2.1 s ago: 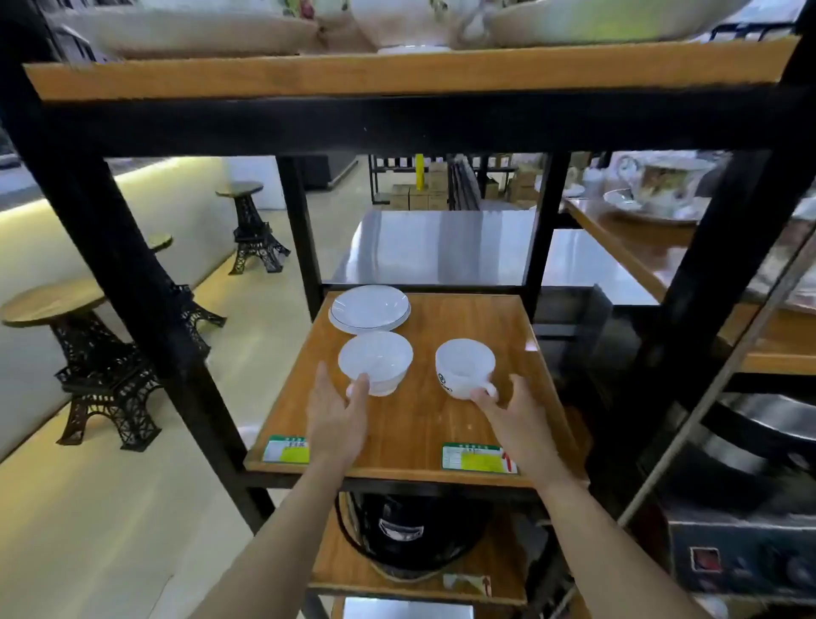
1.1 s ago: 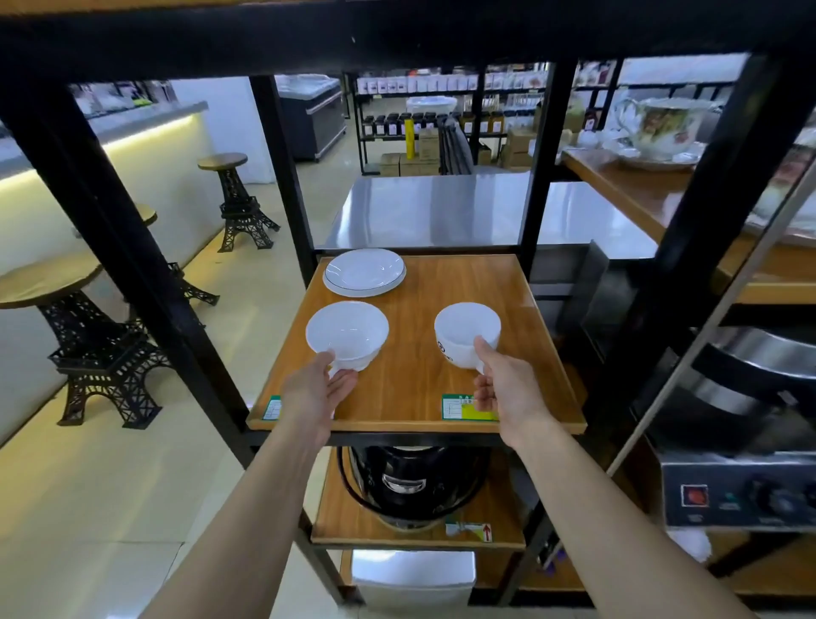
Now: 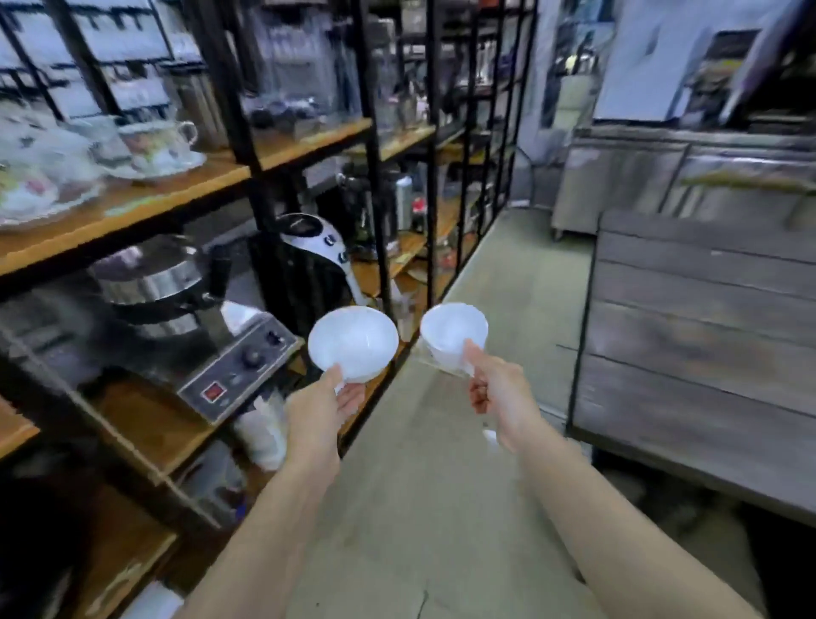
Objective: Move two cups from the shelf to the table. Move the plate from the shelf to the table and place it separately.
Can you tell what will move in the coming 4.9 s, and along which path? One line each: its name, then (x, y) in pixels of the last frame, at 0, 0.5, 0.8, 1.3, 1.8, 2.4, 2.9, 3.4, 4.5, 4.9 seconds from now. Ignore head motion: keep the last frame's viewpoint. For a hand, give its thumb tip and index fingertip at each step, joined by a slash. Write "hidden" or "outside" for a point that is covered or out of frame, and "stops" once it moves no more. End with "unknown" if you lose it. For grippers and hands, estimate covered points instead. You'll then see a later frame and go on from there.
wide white cup: (353, 343) (603, 324) (648, 330) (679, 320) (691, 325) stops
small white cup with dark logo: (453, 336) (717, 342) (769, 357) (813, 354) (811, 364) stops
left hand: (341, 366)/(336, 362) (596, 336)/(593, 337) (643, 333)/(639, 336) (681, 333)/(673, 346) (689, 342)/(693, 354) (682, 310)/(651, 313) (578, 312)/(540, 292) (246, 426)/(191, 413) outside outside
right hand: (462, 342)/(477, 372) (726, 351)/(732, 373) (778, 357)/(769, 374) (813, 362)/(807, 373) (815, 371)/(792, 382) (808, 331)/outside (644, 317)/(662, 276) (320, 390)/(327, 321) outside outside

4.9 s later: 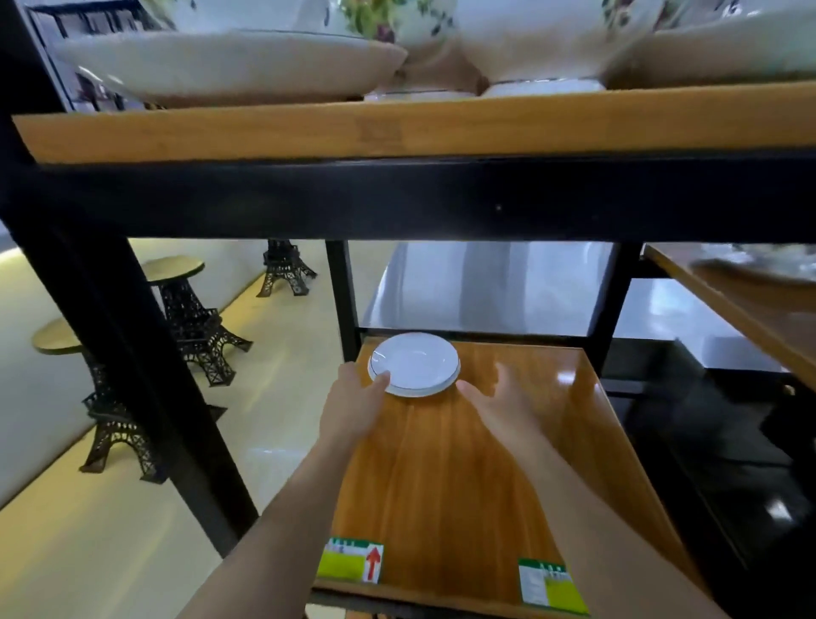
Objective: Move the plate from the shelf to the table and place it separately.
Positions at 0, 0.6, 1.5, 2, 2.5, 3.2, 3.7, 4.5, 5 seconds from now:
white saucer with dark rim: (414, 360) (414, 360) (430, 412) (508, 600) outside hidden hidden hidden hidden
left hand: (386, 368)/(356, 363) (385, 381)/(371, 375) (402, 413)/(381, 389) (459, 609)/(423, 568) outside unknown
right hand: (459, 380)/(497, 359) (436, 372)/(450, 372) (456, 414)/(476, 392) (562, 590)/(575, 558) outside unknown

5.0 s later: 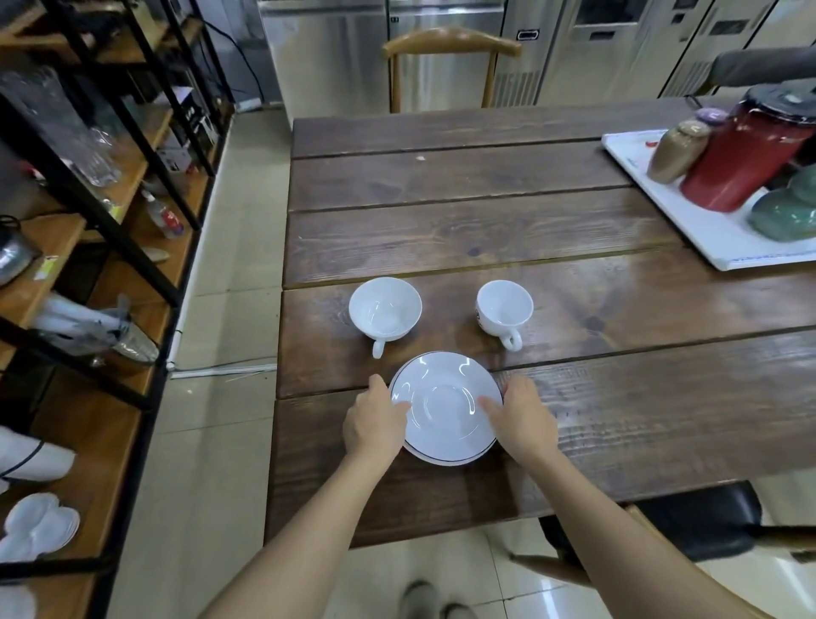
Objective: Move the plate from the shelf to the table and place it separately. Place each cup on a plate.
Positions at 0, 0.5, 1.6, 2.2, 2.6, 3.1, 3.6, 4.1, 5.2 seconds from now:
wide white cup: (385, 309) (385, 309) (385, 309) (385, 309) (385, 309) (385, 309) (385, 309) (385, 309) (403, 311)
small white cup with dark logo: (504, 310) (504, 310) (504, 310) (504, 310) (503, 309) (584, 308) (619, 355) stops
white saucer with dark rim: (445, 406) (503, 371) (610, 370) stops
left hand: (404, 398)/(384, 397) (446, 361)/(433, 372) (552, 367)/(556, 367) (514, 268)/(498, 264) (492, 307)/(491, 296) (563, 302)/(562, 296) (596, 355)/(592, 346) (558, 306)/(561, 311) (374, 299)/(378, 298)
right hand: (484, 392)/(504, 396) (545, 353)/(560, 362) (639, 366)/(647, 370) (585, 285)/(585, 290) (522, 283)/(499, 299) (606, 287)/(592, 301) (645, 335)/(632, 349) (652, 294)/(655, 307) (411, 284)/(417, 287)

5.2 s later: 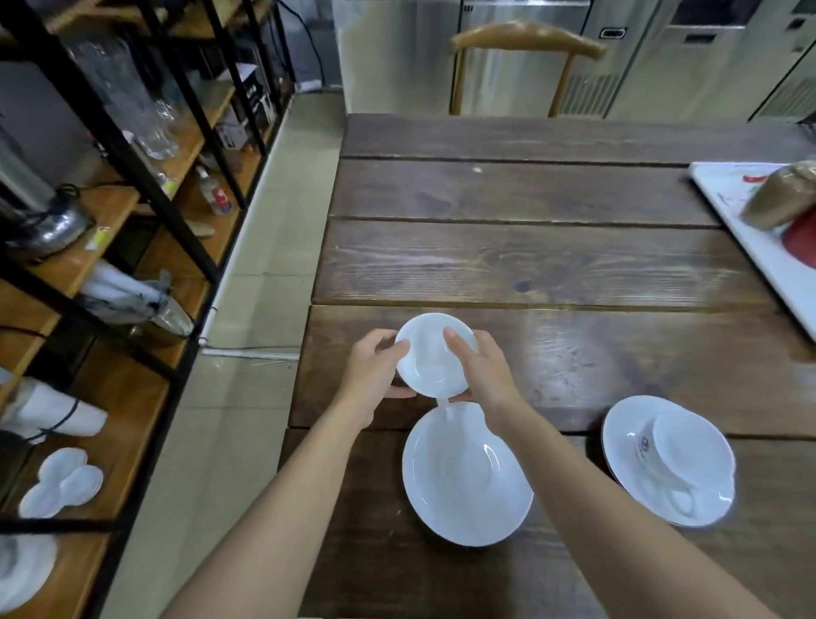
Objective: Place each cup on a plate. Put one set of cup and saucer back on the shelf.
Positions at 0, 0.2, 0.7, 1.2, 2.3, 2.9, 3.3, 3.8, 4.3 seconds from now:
wide white cup: (435, 355) (455, 370) (468, 448) (470, 461) (459, 450) outside hidden hidden hidden
plain white saucer: (468, 473) (468, 473) (468, 473) (468, 473) (460, 484) outside hidden hidden hidden
left hand: (404, 339)/(409, 336) (421, 359)/(427, 360) (430, 439)/(439, 439) (434, 436)/(425, 433) (423, 455)/(392, 438) outside unknown
right hand: (448, 328)/(454, 328) (468, 338)/(468, 335) (480, 417)/(482, 407) (485, 426)/(495, 427) (495, 445)/(509, 428) outside unknown

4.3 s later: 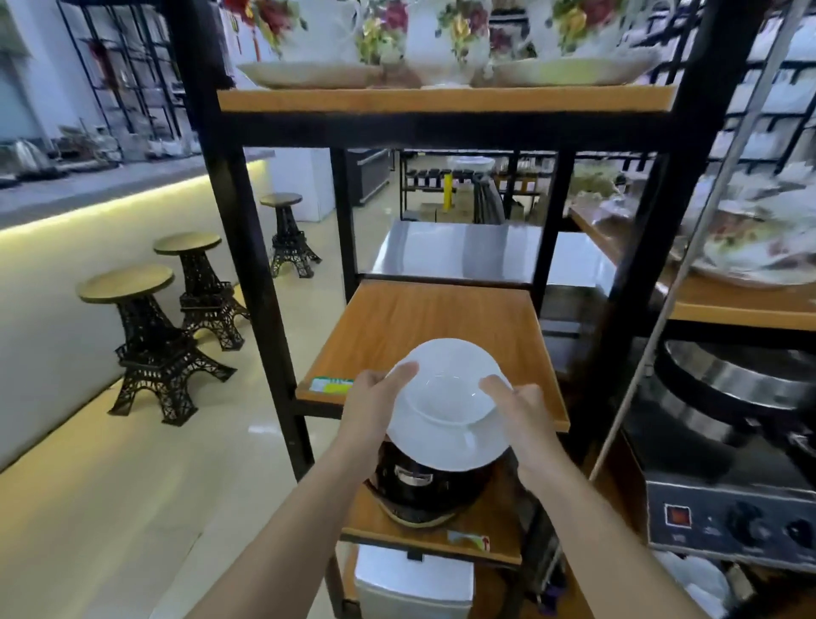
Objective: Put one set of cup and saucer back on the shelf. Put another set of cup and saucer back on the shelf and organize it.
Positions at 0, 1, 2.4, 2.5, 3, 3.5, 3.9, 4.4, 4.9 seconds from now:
wide white cup: (449, 383) (380, 303) stops
plain white saucer: (447, 416) (384, 323) stops
left hand: (412, 358)/(404, 375) (366, 295)/(355, 308) (405, 324)/(380, 301) (418, 349)/(393, 320) (633, 504)/(596, 434) unknown
right hand: (478, 378)/(485, 390) (397, 303)/(411, 317) (434, 340)/(471, 303) (447, 361)/(485, 321) (675, 550)/(758, 484) unknown

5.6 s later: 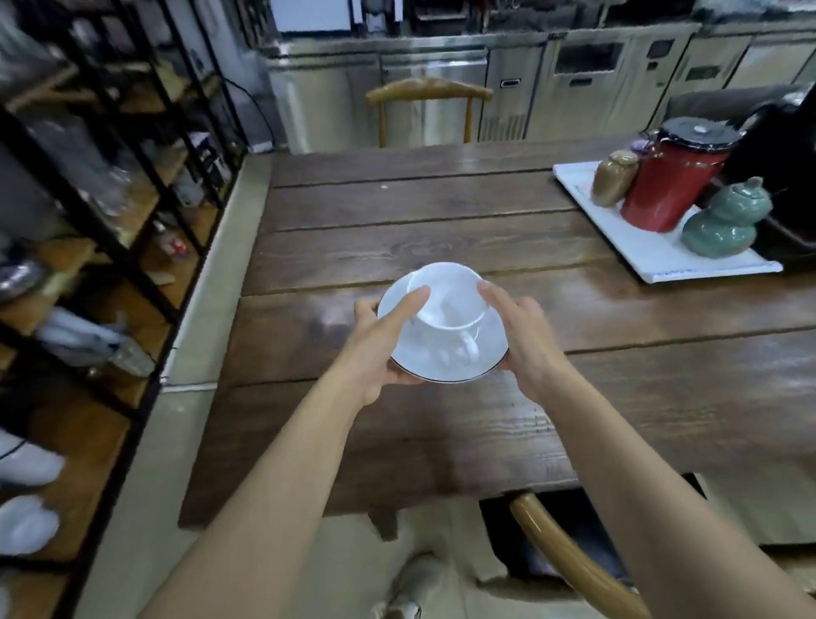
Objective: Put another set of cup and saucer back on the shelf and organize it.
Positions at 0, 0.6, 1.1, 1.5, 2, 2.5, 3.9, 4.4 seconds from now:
small white cup with dark logo: (446, 303) outside hidden hidden hidden hidden hidden hidden
white saucer with dark rim: (444, 336) outside hidden hidden hidden hidden hidden hidden
left hand: (427, 287)/(400, 300) outside unknown
right hand: (475, 282)/(471, 306) outside unknown

